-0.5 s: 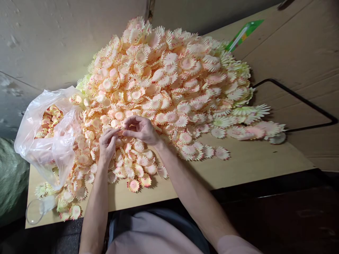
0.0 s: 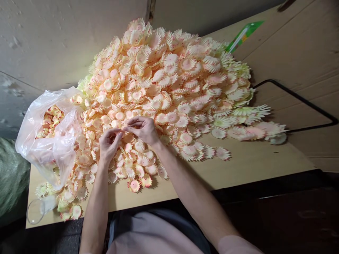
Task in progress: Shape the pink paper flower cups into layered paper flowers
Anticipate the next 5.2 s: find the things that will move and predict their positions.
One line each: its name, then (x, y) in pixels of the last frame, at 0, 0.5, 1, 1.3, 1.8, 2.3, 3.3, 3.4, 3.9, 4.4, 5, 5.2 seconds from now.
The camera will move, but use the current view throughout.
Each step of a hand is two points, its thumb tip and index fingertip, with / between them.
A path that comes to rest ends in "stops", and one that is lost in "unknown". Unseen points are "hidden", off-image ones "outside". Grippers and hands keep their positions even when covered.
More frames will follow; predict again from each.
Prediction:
stack of pink paper flower cups: (122, 131) (117, 138) (119, 129) (119, 130) (121, 132) (123, 132) (123, 130) (122, 131) (122, 135) (116, 131) (123, 131) (124, 133)
left hand: (123, 134)/(120, 131) (119, 136)/(116, 136) (117, 133)/(117, 128) (119, 134)/(117, 127) (121, 135)/(119, 131) (121, 136)/(119, 133) (122, 134)/(121, 135) (122, 134)/(121, 136) (125, 137)/(123, 140) (118, 132)/(118, 134) (123, 134)/(120, 132) (126, 135)/(123, 135)
right hand: (124, 130)/(127, 125) (129, 119)/(135, 119) (123, 132)/(123, 128) (122, 136)/(121, 130) (123, 135)/(124, 130) (124, 132)/(127, 129) (124, 131)/(131, 127) (126, 126)/(133, 124) (131, 118)/(141, 121) (130, 120)/(133, 121) (125, 127)/(126, 126) (130, 119)/(134, 119)

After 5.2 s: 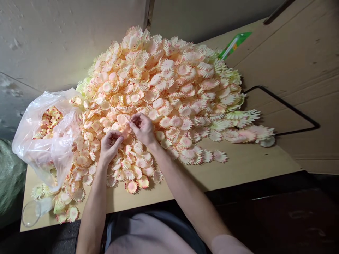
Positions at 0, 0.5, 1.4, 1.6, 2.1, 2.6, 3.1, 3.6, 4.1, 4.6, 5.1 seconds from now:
stack of pink paper flower cups: (122, 134) (122, 142) (117, 132) (118, 131) (118, 132) (120, 132) (120, 132) (120, 134) (121, 131) (121, 130) (117, 131)
left hand: (124, 137)/(121, 136) (123, 143)/(118, 142) (118, 135)/(115, 129) (118, 135)/(115, 130) (118, 136)/(115, 130) (120, 137)/(117, 131) (120, 136)/(117, 131) (122, 136)/(117, 138) (118, 134)/(117, 130) (120, 133)/(117, 133) (116, 133)/(117, 132)
right hand: (128, 121)/(132, 121) (137, 118)/(141, 120) (120, 138)/(121, 131) (121, 138)/(122, 131) (122, 137)/(123, 131) (122, 136)/(125, 131) (122, 134)/(125, 131) (135, 128)/(132, 128) (125, 126)/(131, 127) (122, 132)/(128, 130) (127, 130)/(126, 131)

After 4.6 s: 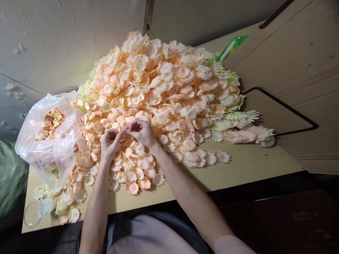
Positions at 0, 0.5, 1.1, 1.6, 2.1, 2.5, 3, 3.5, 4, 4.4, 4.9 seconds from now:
left hand: (121, 134)/(118, 134) (118, 134)/(118, 133) (120, 133)/(119, 138) (120, 134)/(119, 139) (123, 134)/(122, 137) (119, 137)/(118, 142) (116, 133)/(118, 134) stops
right hand: (123, 133)/(129, 131) (128, 131)/(127, 132) (132, 127)/(131, 132) (133, 127)/(126, 133) (127, 127)/(127, 128) (132, 120)/(134, 121) (122, 134)/(124, 131) (120, 136)/(120, 135) (124, 132)/(121, 135) stops

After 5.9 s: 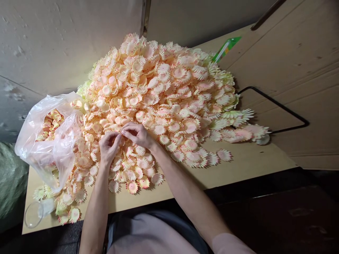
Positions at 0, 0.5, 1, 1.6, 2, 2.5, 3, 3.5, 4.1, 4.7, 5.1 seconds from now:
left hand: (121, 137)/(120, 136) (118, 136)/(116, 139) (120, 136)/(116, 139) (119, 134)/(116, 135) (120, 136)/(119, 133) (116, 134)/(117, 133) (117, 134)/(116, 130) (118, 135)/(116, 131) (120, 136)/(116, 136) (120, 135)/(117, 136) (118, 135)/(120, 135)
right hand: (122, 133)/(121, 136) (129, 122)/(129, 127) (121, 133)/(122, 133) (126, 128)/(129, 121) (127, 125)/(127, 128) (134, 119)/(140, 110) (119, 136)/(118, 133) (121, 133)/(120, 131) (124, 128)/(125, 128) (123, 131)/(126, 130) (124, 129)/(129, 128)

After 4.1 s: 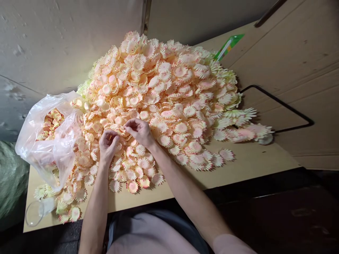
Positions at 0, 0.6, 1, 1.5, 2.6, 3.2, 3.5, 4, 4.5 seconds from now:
right hand: (124, 128)/(125, 127) (122, 131)/(126, 130) (123, 129)/(128, 127) (121, 134)/(125, 130) stops

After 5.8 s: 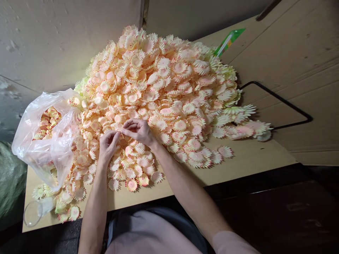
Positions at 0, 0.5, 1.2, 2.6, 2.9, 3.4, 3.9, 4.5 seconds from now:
stack of pink paper flower cups: (120, 131) (119, 131) (119, 131) (114, 135) (116, 135) (120, 134) (121, 136) (120, 133)
left hand: (119, 134)/(120, 137) (120, 134)/(120, 137) (120, 134)/(120, 136) (115, 135)/(114, 139) (118, 135)/(109, 136) (121, 136)/(115, 135) (122, 138)/(120, 137) (122, 135)/(117, 133)
right hand: (121, 132)/(123, 129) (121, 133)/(123, 130) (121, 133)/(123, 129) (131, 124)/(127, 128) (124, 126)/(124, 126) (133, 119)/(133, 121) (136, 118)/(136, 121) (131, 121)/(130, 124)

